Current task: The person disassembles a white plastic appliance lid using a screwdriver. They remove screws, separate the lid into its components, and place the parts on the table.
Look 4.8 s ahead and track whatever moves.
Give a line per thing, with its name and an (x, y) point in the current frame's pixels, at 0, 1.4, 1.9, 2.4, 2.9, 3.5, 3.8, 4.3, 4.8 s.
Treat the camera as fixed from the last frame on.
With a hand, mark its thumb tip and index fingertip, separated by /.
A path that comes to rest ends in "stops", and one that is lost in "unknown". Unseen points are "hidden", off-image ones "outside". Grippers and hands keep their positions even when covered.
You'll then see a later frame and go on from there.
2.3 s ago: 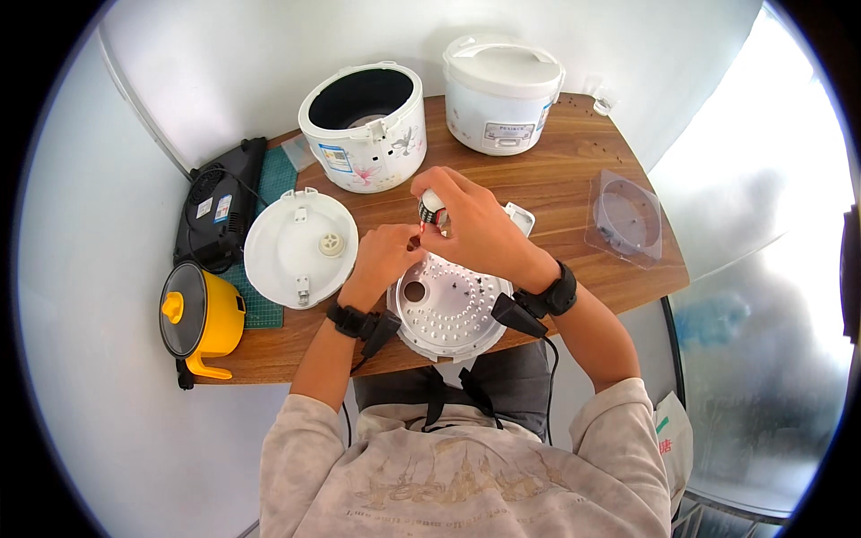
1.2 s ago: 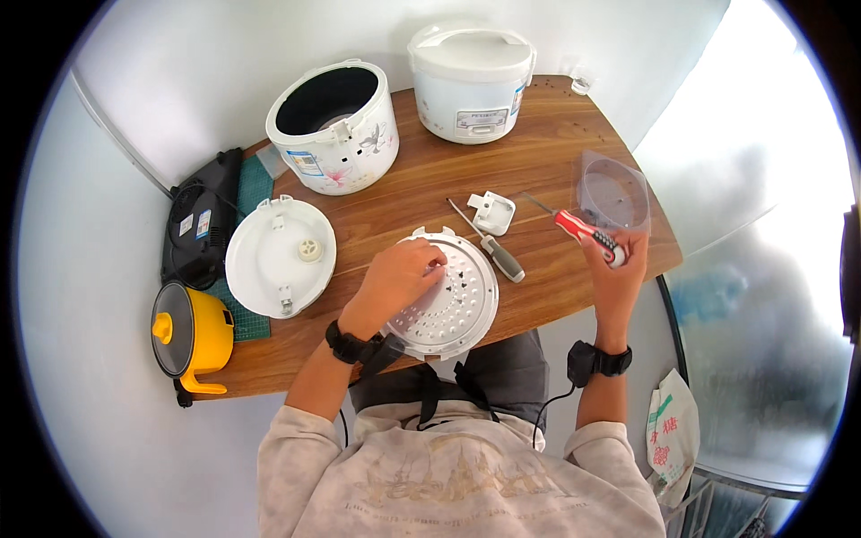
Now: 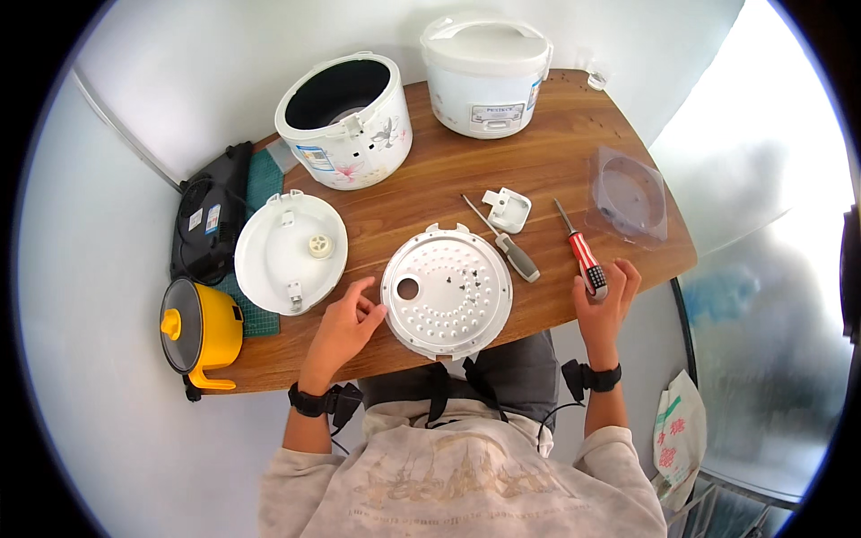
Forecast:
dimpled metal inner lid plate: (447, 292) (447, 291) (444, 286) (407, 321) (355, 360) (334, 356) (333, 352) stops
left hand: (383, 307)/(372, 283) (389, 305)/(383, 282) (386, 305)/(378, 276) (357, 347)/(349, 317) (320, 389)/(310, 362) (306, 379)/(297, 355) (306, 375)/(293, 351) (282, 332)/(270, 319) (270, 292)/(274, 281)
right hand: (581, 276)/(603, 260) (489, 341)/(511, 277) (487, 341)/(512, 275) (460, 369)/(479, 299) (412, 397)/(415, 330) (388, 381)/(395, 323) (386, 373)/(395, 319) (436, 359)/(433, 318) (486, 337)/(486, 312)

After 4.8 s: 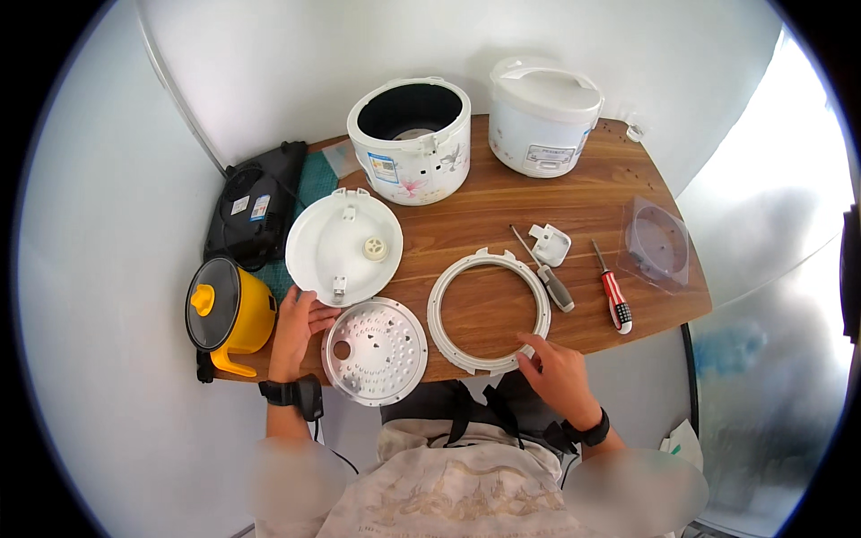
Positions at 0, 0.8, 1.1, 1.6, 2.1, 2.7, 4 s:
translucent silicone gasket: (488, 312) (488, 312) (488, 312) (484, 305) (484, 301) (485, 299) (367, 375)
left hand: (311, 290)/(314, 281) (302, 277)/(309, 270) (291, 293)/(277, 279) (466, 372)/(476, 353) (468, 362)/(478, 346) (452, 342)/(466, 324) (316, 341)/(326, 319)
right hand: (519, 359)/(522, 336) (520, 354)/(515, 346) (518, 351)/(513, 342) (515, 350)/(512, 345) (510, 349)/(509, 340) (513, 337)/(511, 332) (429, 359)/(432, 339)

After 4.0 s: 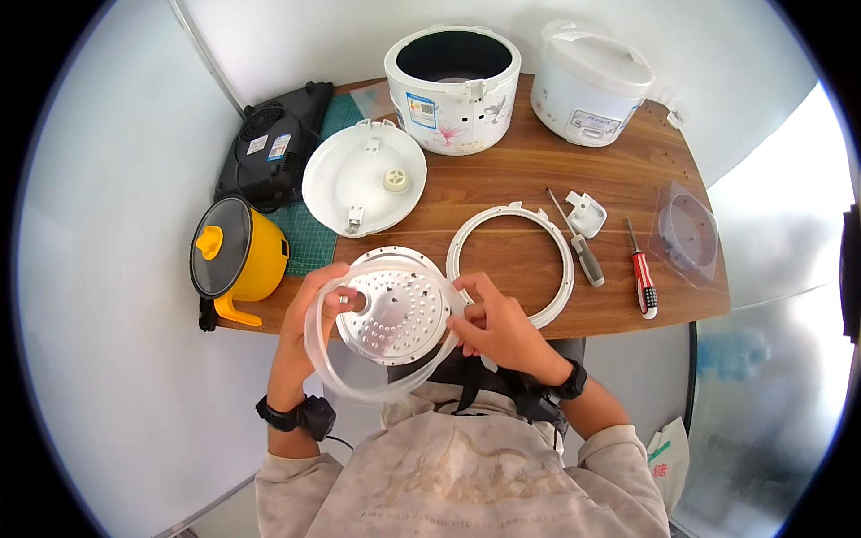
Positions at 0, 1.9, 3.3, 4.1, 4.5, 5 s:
dimpled metal inner lid plate: (391, 305) (391, 305) (379, 305) (366, 303) stops
white plastic retaining ring: (510, 266) (510, 266) (382, 318) (371, 305) stops
translucent silicone gasket: (383, 332) (378, 301) (380, 305) (371, 301) stops
left hand: (332, 291)/(343, 268) (428, 279)/(424, 258) (332, 340)/(320, 319) (336, 338)/(317, 314) (332, 341)/(310, 313) (325, 340)/(306, 316)
right hand: (452, 320)/(456, 298) (565, 286)/(581, 282) (437, 315)/(439, 273) (417, 298)/(416, 257) (418, 226)/(423, 224) (405, 199)/(397, 198)

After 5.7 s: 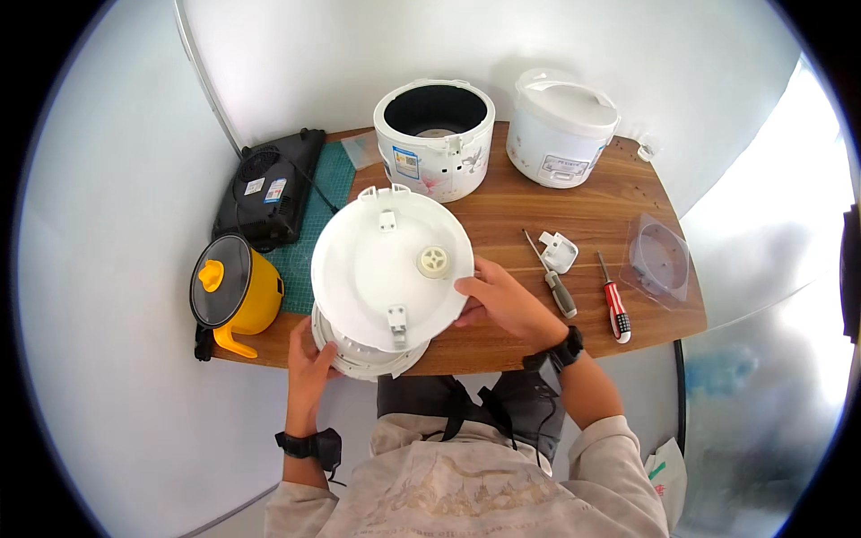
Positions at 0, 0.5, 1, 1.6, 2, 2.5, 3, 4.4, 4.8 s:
gray-handled screwdriver: (553, 280) (553, 280) (553, 280) (553, 280) (553, 280) (553, 280) (572, 288) (556, 306) (557, 288)
dimpled metal inner lid plate: (366, 354) (371, 276) (378, 260) (368, 251) stops
white plastic retaining ring: (367, 358) (371, 276) (378, 259) (368, 251) stops
translucent silicone gasket: (365, 303) (371, 275) (378, 258) (368, 250) stops
white plastic outer lid: (393, 269) (474, 309) (490, 327) (483, 311) (486, 311) (486, 311) (485, 312) (492, 327) (493, 327)
left hand: (332, 345)/(312, 318) (338, 293)/(324, 269) (334, 269)/(324, 249) (327, 248)/(317, 232) (334, 256)/(322, 232) (455, 255)/(449, 239) (455, 270)/(475, 246) (488, 265)/(505, 256) (488, 263)/(505, 256)
right hand: (458, 283)/(444, 268) (538, 325)/(527, 302) (549, 345)/(540, 325) (535, 329)/(527, 321) (557, 334)/(555, 318) (581, 302)/(589, 290) (579, 303)/(589, 295) (566, 318)/(571, 302) (571, 303)/(567, 282)

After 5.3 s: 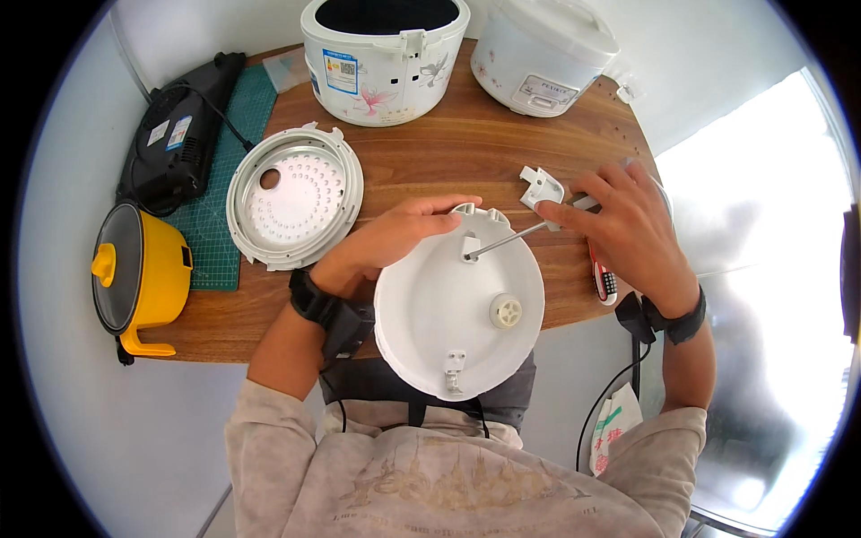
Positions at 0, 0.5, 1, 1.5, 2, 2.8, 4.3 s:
gray-handled screwdriver: (549, 222) (552, 241) (535, 286) (520, 285) (523, 286) (556, 254) (585, 240)
white plastic outer lid: (459, 304) (458, 281) (460, 267) (460, 264) (466, 260) (460, 271) (467, 286)
left hand: (461, 220)/(480, 207) (448, 201)/(468, 185) (440, 190)/(457, 167) (437, 188)/(451, 164) (440, 216)/(447, 163) (418, 239)/(458, 174) (426, 249)/(470, 186)
right hand: (581, 222)/(548, 209) (573, 257)/(565, 232) (545, 309)/(538, 279) (529, 307)/(521, 278) (534, 311)/(525, 281) (580, 275)/(550, 252) (592, 250)/(576, 233)

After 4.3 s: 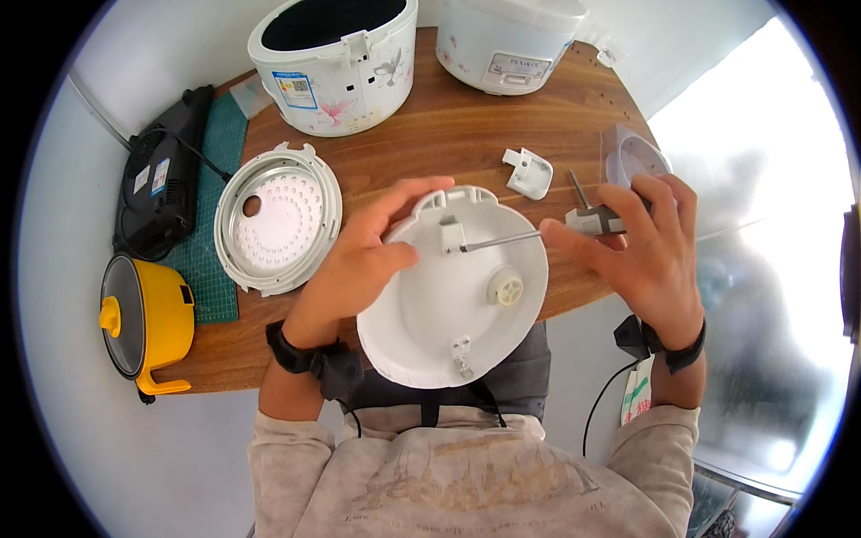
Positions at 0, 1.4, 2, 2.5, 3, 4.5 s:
gray-handled screwdriver: (572, 225) (542, 191) (487, 193) (504, 173) (600, 205) (501, 282)
white plastic outer lid: (453, 288) (496, 303) (471, 305) (472, 294) (482, 246) (452, 289)
left hand: (406, 256)/(444, 182) (412, 202)/(464, 220) (444, 236)/(440, 219) (440, 216)/(445, 216) (380, 169)/(425, 171) (420, 194)/(451, 198)
right hand: (584, 231)/(562, 217) (549, 228)/(534, 191) (506, 229)/(482, 192) (506, 214)/(500, 176) (574, 230)/(586, 203) (521, 300)/(506, 277)

